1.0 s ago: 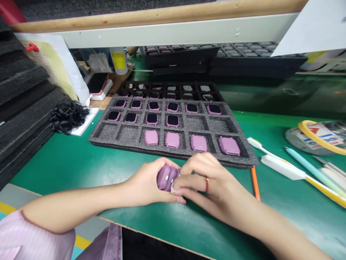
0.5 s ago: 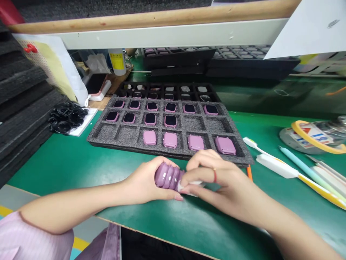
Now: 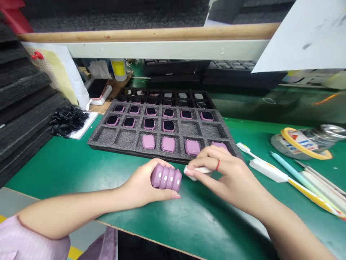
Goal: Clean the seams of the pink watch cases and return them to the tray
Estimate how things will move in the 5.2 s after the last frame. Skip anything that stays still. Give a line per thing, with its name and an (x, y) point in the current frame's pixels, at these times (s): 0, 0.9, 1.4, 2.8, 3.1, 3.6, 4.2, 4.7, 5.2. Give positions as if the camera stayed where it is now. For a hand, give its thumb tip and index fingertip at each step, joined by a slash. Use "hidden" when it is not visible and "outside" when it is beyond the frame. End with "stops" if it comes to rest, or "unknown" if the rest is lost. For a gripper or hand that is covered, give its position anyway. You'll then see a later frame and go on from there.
stack of pink watch cases: (167, 178) (177, 191) (181, 192) stops
white cleaning cloth: (196, 172) hidden hidden (174, 165) stops
pink watch case: (177, 181) (192, 196) (196, 196) (197, 193) (198, 194) (196, 197) (199, 195) stops
pink watch case: (170, 179) (182, 193) (187, 193) stops
left hand: (182, 199)/(171, 170) (183, 202)/(186, 177) (175, 185)/(184, 179) (173, 214)/(177, 190) (175, 210)/(178, 191) (173, 210)/(177, 189) (171, 211)/(174, 191) (167, 210)/(179, 189) (170, 214)/(174, 190)
right hand: (187, 169)/(187, 172) (163, 195)/(173, 150) (166, 196)/(176, 151) (168, 196)/(174, 151) stops

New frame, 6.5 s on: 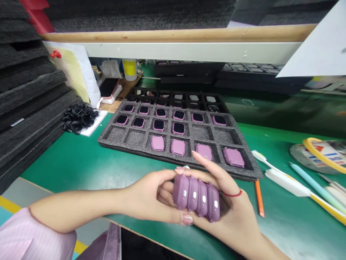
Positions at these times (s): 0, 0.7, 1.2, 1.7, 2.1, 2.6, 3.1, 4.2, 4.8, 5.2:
stack of pink watch cases: (196, 197) (192, 197) (188, 198) (182, 198) (180, 197) (179, 199) (180, 206) (180, 206) (180, 204) (178, 199)
pink watch case: (214, 202) (208, 204) (202, 204) (195, 205) (194, 204) (194, 203) (196, 211) (196, 209) (195, 208) (193, 203)
pink watch case: (203, 199) (197, 199) (191, 200) (185, 198) (184, 197) (184, 199) (185, 206) (185, 205) (185, 203) (183, 198)
left hand: (194, 233)/(193, 191) (195, 198)/(195, 201) (196, 201)/(193, 199) (199, 205)/(194, 208) (200, 202)/(191, 206) (198, 230)/(196, 192) (194, 229)/(201, 197) (196, 226)/(200, 196) (197, 229)/(204, 197) (192, 224)/(200, 190)
right hand: (179, 204)/(193, 153) (173, 200)/(191, 155) (173, 198)/(186, 158) (172, 198)/(183, 157) (170, 197)/(181, 157) (185, 231)/(199, 161) (205, 174)/(181, 160) (204, 184)/(170, 179) (203, 177)/(169, 177) (194, 180)/(170, 175)

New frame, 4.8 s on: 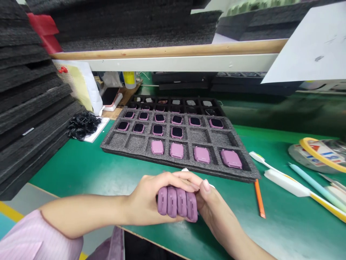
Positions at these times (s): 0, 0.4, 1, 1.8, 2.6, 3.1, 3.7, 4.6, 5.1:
stack of pink watch cases: (177, 203) (176, 199) (180, 198) (180, 199) (176, 200) (169, 188) (172, 189) (172, 195) (170, 192)
pink watch case: (191, 207) (190, 202) (194, 200) (194, 205) (191, 205) (181, 189) (185, 190) (184, 197) (180, 194)
pink watch case: (182, 202) (181, 199) (186, 197) (185, 200) (182, 201) (172, 189) (174, 190) (170, 196) (166, 193)
clear protective film: hidden hidden hidden hidden hidden (182, 187) (190, 156) (197, 152) (179, 156)
left hand: (195, 227)/(198, 195) (190, 224)/(195, 190) (193, 219)/(197, 187) (203, 245)/(201, 203) (191, 221)/(195, 193) (174, 176)/(188, 185) (177, 178)/(195, 185) (175, 177)/(195, 192) (170, 172)/(196, 196)
right hand: (198, 177)/(168, 179) (191, 180)/(169, 177) (163, 206)/(175, 157) (167, 210)/(186, 159) (214, 177)/(205, 176) (180, 197)/(186, 196) (191, 197)/(191, 187) (200, 207)/(193, 173) (176, 204)/(180, 173)

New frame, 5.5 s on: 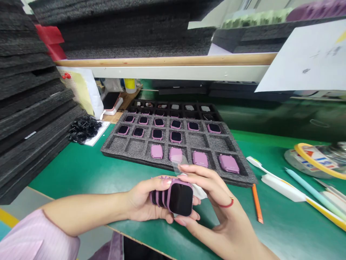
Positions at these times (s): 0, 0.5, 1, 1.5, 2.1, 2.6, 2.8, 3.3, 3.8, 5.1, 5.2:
stack of pink watch cases: (170, 196) (171, 197) (170, 194) (161, 177) (170, 189) (172, 188) (168, 186) (170, 186) (172, 193) (170, 193) (169, 193)
white cleaning cloth: (199, 191) (199, 191) (199, 191) (187, 195) outside (280, 146) (185, 196) (186, 192) (203, 203) (202, 198) (202, 198)
pink watch case: (180, 199) (180, 198) (180, 194) (170, 177) (183, 195) (183, 193) (183, 194) (183, 195) (183, 197) (181, 194) (178, 193)
pink watch case: (166, 197) (166, 197) (167, 195) (159, 178) (172, 187) (174, 186) (170, 184) (172, 184) (171, 189) (170, 194) (169, 195)
clear protective film: (180, 162) (200, 178) (181, 194) hidden hidden hidden hidden hidden hidden hidden hidden
left hand: (171, 178)/(195, 201) (170, 180)/(190, 188) (171, 178)/(185, 184) (168, 169)/(169, 169) (185, 197)/(181, 180) (184, 204)/(182, 180) (183, 203)/(181, 183) (187, 203)/(186, 185) (178, 200)/(191, 186) (174, 180)/(186, 184) (175, 181)/(185, 185)
right hand: (177, 210)/(181, 180) (213, 205)/(205, 198) (187, 228)/(176, 221) (184, 180)/(180, 186) outside (277, 137)/(280, 141) (190, 181)/(186, 186) (188, 181)/(188, 188) (201, 180)/(202, 188) (195, 219)/(177, 209) (182, 216)/(178, 192)

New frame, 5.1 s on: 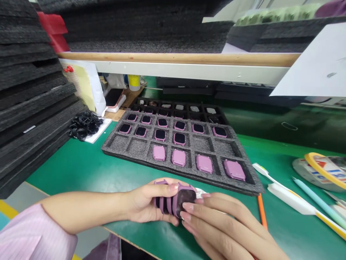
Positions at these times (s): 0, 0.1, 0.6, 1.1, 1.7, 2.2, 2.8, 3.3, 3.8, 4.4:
pink watch case: (185, 202) (183, 201) (185, 204) (195, 178) (223, 148) stops
pink watch case: (173, 201) (171, 201) (171, 202) (177, 199) (177, 198) (176, 194) (179, 197) (179, 198) (179, 199) (180, 201)
clear protective film: hidden hidden hidden hidden hidden (179, 193) (176, 174) (173, 173) stops
left hand: (178, 187)/(190, 190) (179, 188)/(189, 191) (176, 181)/(195, 202) (183, 188)/(186, 189) (176, 174)/(188, 195) (176, 173)/(189, 194) (173, 172)/(191, 190) (176, 175)/(190, 194) stops
right hand: (199, 229)/(181, 219) (184, 225)/(182, 201) (182, 212)/(187, 186) (193, 184)/(196, 165) (195, 189)/(196, 176) (177, 203)/(181, 204) (175, 217)/(182, 178) (181, 209)/(177, 179) (177, 211)/(177, 183) (180, 212)/(179, 179)

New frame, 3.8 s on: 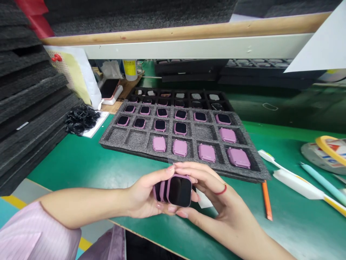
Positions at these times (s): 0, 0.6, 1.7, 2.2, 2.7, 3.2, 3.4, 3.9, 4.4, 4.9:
stack of pink watch cases: (172, 191) (172, 193) (167, 189) (164, 191) (163, 190) (169, 192) (168, 189) (171, 189) stops
pink watch case: (180, 191) (180, 194) (174, 192) (179, 193) (191, 175) (204, 132) stops
clear protective film: hidden hidden hidden hidden hidden (174, 191) (173, 189) (199, 173) (171, 162) (171, 163)
left hand: (174, 165)/(190, 184) (175, 166)/(192, 185) (181, 169)/(181, 188) (176, 164)/(184, 189) (178, 163)/(183, 188) (181, 174)/(187, 189) (173, 160)/(183, 188) (175, 162)/(189, 184) (174, 163)/(191, 185) (175, 165)/(190, 188)
right hand: (179, 202)/(177, 174) (181, 203)/(179, 170) (172, 207)/(179, 173) (180, 198)/(184, 175) (189, 178)/(190, 160) (208, 146)/(202, 139) (174, 207)/(178, 187) (204, 171)/(203, 177) (174, 201)/(176, 172) (175, 200)/(177, 174)

